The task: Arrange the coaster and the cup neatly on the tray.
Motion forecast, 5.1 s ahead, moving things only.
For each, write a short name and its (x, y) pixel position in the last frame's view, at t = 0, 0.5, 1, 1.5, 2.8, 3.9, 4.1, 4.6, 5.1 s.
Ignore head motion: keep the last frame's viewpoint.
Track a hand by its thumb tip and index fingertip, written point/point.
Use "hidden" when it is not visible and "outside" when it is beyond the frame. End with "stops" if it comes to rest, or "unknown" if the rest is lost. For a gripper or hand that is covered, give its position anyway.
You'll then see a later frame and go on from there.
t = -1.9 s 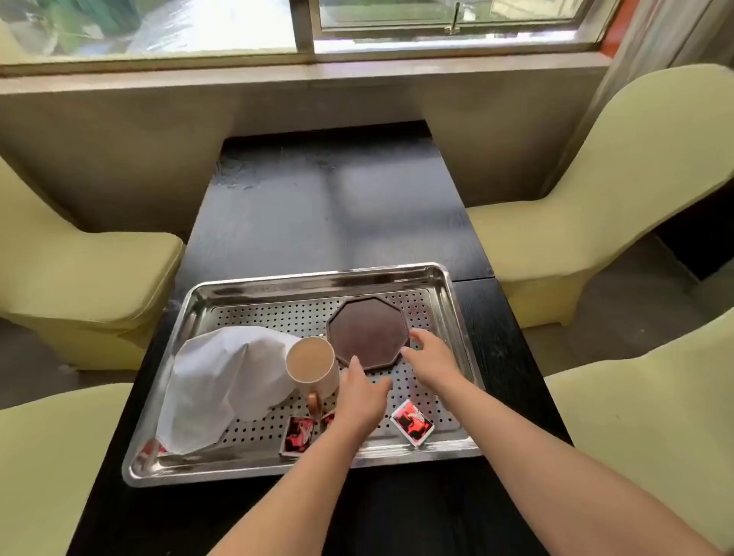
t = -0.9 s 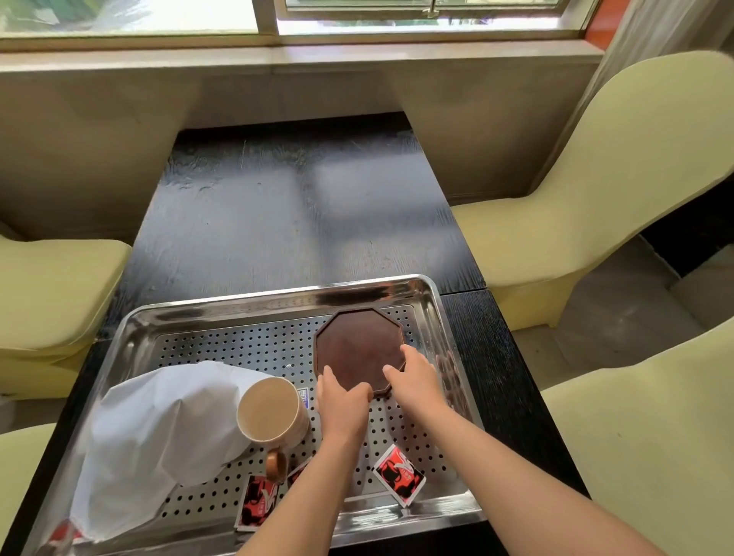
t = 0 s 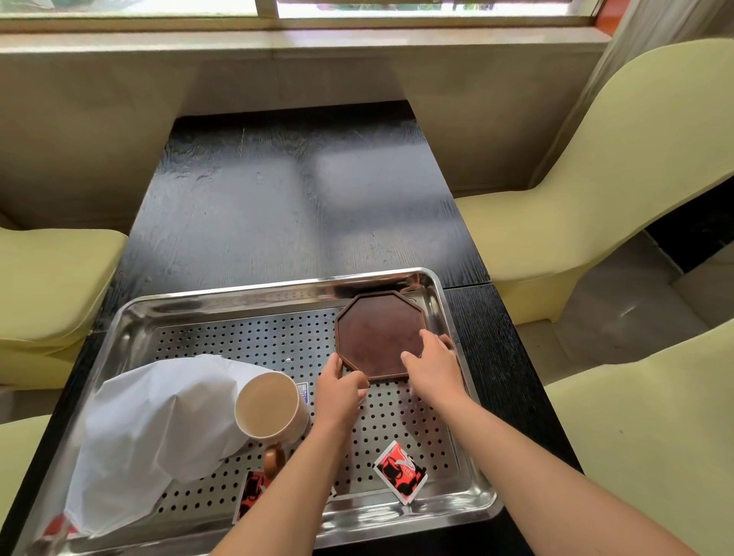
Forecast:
beige mug with brown handle: (273, 410) (273, 410) (273, 410) (273, 410) (295, 388) (382, 315) (382, 314) (378, 318) (379, 321)
left hand: (365, 389)/(366, 369) (367, 387)/(365, 371) (370, 397)/(360, 359) (350, 524)/(353, 469) (239, 541)/(217, 502) (248, 512)/(216, 475) (248, 512)/(215, 475) (249, 513)/(216, 476) (251, 516)/(221, 479)
right hand: (405, 351)/(420, 330) (414, 355)/(423, 329) (411, 363)/(423, 334) (374, 418)/(377, 394) (298, 425)/(301, 453) (387, 337)/(386, 356) (384, 339)/(387, 351) (370, 366)/(377, 356) (192, 438)/(233, 368)

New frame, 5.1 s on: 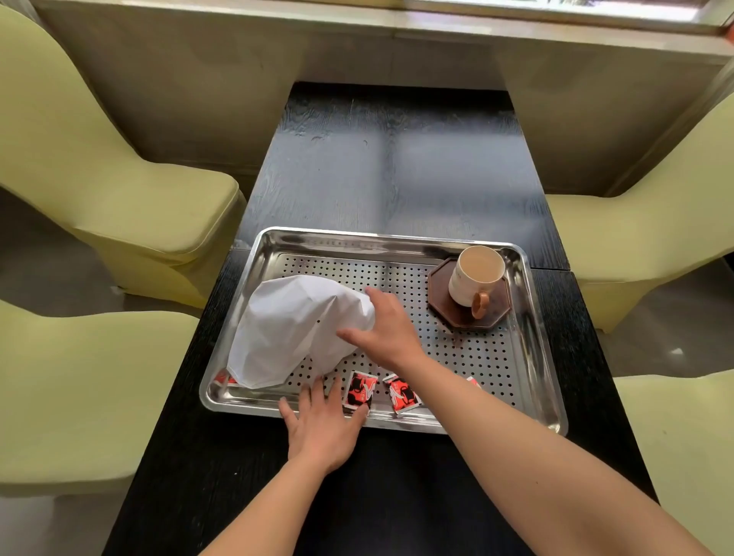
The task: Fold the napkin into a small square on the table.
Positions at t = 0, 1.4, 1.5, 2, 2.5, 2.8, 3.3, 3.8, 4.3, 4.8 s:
white cloth napkin: (296, 327) (392, 395) (391, 452) outside outside outside outside outside outside outside
left hand: (361, 399)/(334, 373) (226, 387)/(254, 366) (158, 427)/(209, 404) outside outside outside outside/(220, 550) outside outside outside
right hand: (338, 329)/(364, 288) (474, 312)/(461, 347) (511, 375)/(499, 383) outside outside/(500, 550) outside (512, 522)/(496, 500) outside outside outside

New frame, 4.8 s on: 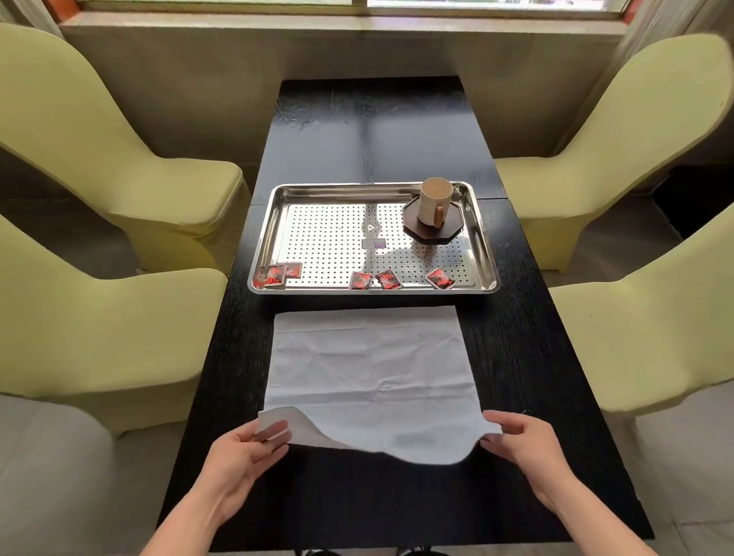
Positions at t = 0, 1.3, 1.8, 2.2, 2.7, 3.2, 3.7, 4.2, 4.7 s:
white cloth napkin: (374, 386) (362, 407) (363, 410) (359, 396) (358, 387) stops
left hand: (266, 457)/(275, 424) (256, 448)/(260, 459) (254, 458)/(260, 471) (250, 398)/(255, 394) (254, 365)/(253, 368) (254, 360)/(257, 362) (253, 365)/(256, 368) (296, 380)/(275, 353) (280, 438)/(236, 426)
right hand: (494, 443)/(485, 417) (464, 398)/(471, 413) (467, 406)/(465, 415) (450, 349)/(448, 354) (447, 334)/(447, 339) (446, 335)/(447, 339) (441, 334)/(444, 337) (407, 366)/(418, 336) (429, 410)/(440, 377)

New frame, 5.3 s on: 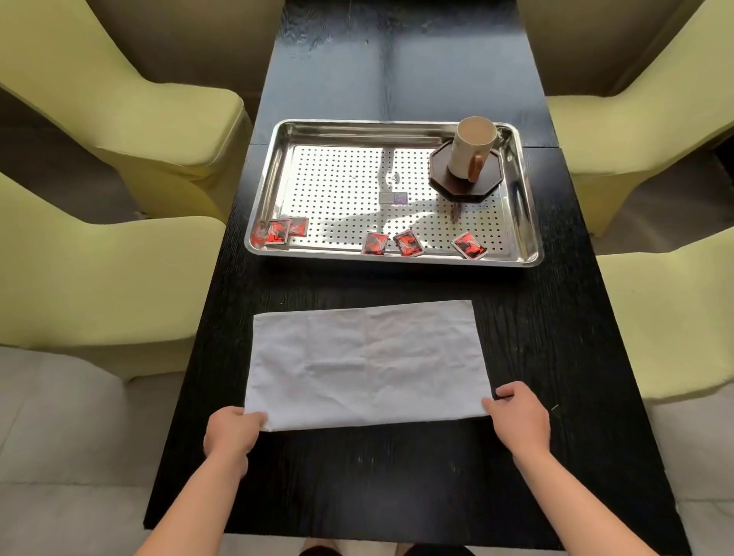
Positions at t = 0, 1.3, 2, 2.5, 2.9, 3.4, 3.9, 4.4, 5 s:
white cloth napkin: (367, 365) (374, 374) (408, 373) (416, 364) (431, 372) (435, 376) (429, 376) stops
left hand: (262, 418)/(259, 422) (253, 393)/(250, 388) (380, 395)/(382, 384) (458, 421)/(459, 419) (488, 432)/(488, 422) (414, 410)/(403, 374) (413, 379)/(396, 335) (382, 398)/(355, 382) (367, 416)/(364, 406)
right hand: (485, 399)/(496, 392) (373, 435)/(374, 404) (378, 327)/(374, 347) (438, 325)/(440, 334) (477, 344)/(479, 352) (485, 351)/(486, 356) (461, 370)/(472, 337) (485, 401)/(504, 379) (488, 414)/(497, 412)

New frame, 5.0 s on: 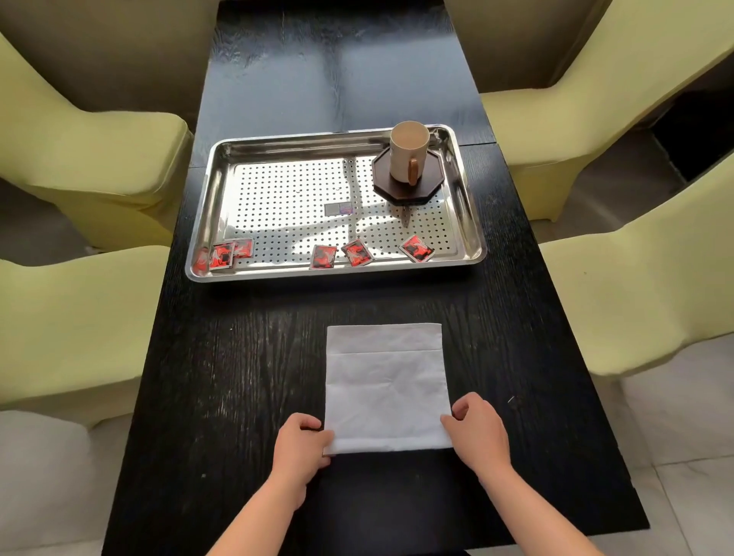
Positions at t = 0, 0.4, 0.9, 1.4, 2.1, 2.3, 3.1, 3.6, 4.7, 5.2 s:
white cloth napkin: (385, 386) (385, 387) (385, 414) (383, 380) stops
left hand: (326, 434)/(322, 425) (320, 443)/(334, 430) (325, 480)/(330, 459) (321, 391)/(327, 391) (326, 406)/(330, 402) (321, 400)/(324, 408) (350, 391)/(334, 354) (351, 399)/(347, 358) (341, 407)/(307, 386) (339, 410)/(308, 385)
right hand: (446, 415)/(454, 412) (446, 422)/(454, 410) (463, 449)/(446, 441) (445, 386)/(443, 386) (440, 387)/(439, 373) (433, 378)/(433, 365) (439, 386)/(430, 368) (429, 393)/(425, 363) (390, 432)/(409, 383) (401, 467)/(418, 411)

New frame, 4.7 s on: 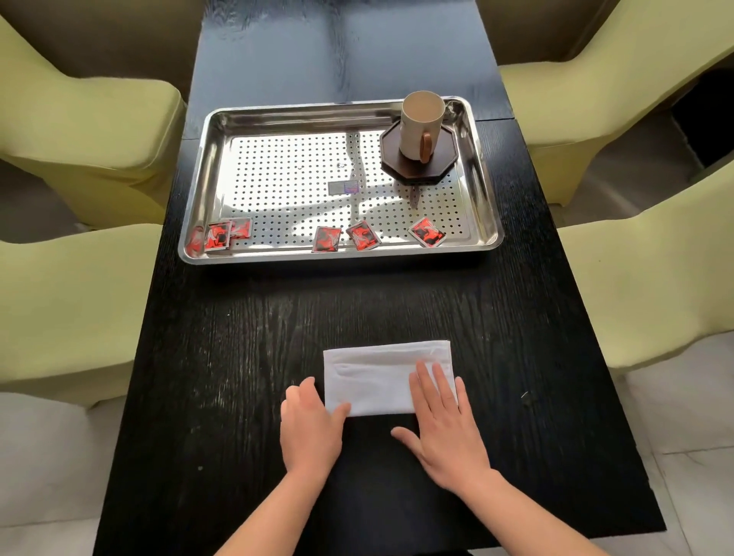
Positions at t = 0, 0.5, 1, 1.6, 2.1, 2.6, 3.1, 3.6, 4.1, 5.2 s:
white cloth napkin: (388, 377) (388, 377) (388, 377) (391, 377) (401, 374) (421, 371) stops
left hand: (345, 399)/(309, 376) (343, 402)/(310, 375) (337, 397)/(309, 383) (342, 392)/(312, 383) (363, 386)/(367, 365) (425, 422)/(431, 393) (430, 418)/(425, 399) (434, 397)/(423, 347) (435, 396)/(425, 346) (409, 384)/(413, 378)
right hand: (396, 426)/(417, 375) (408, 462)/(425, 404) (405, 400)/(413, 362) (381, 371)/(388, 338) (402, 373)/(392, 359) (427, 362)/(428, 359) (448, 371)/(452, 355) (455, 377)/(469, 351) (444, 393)/(451, 354) (452, 382)/(451, 386)

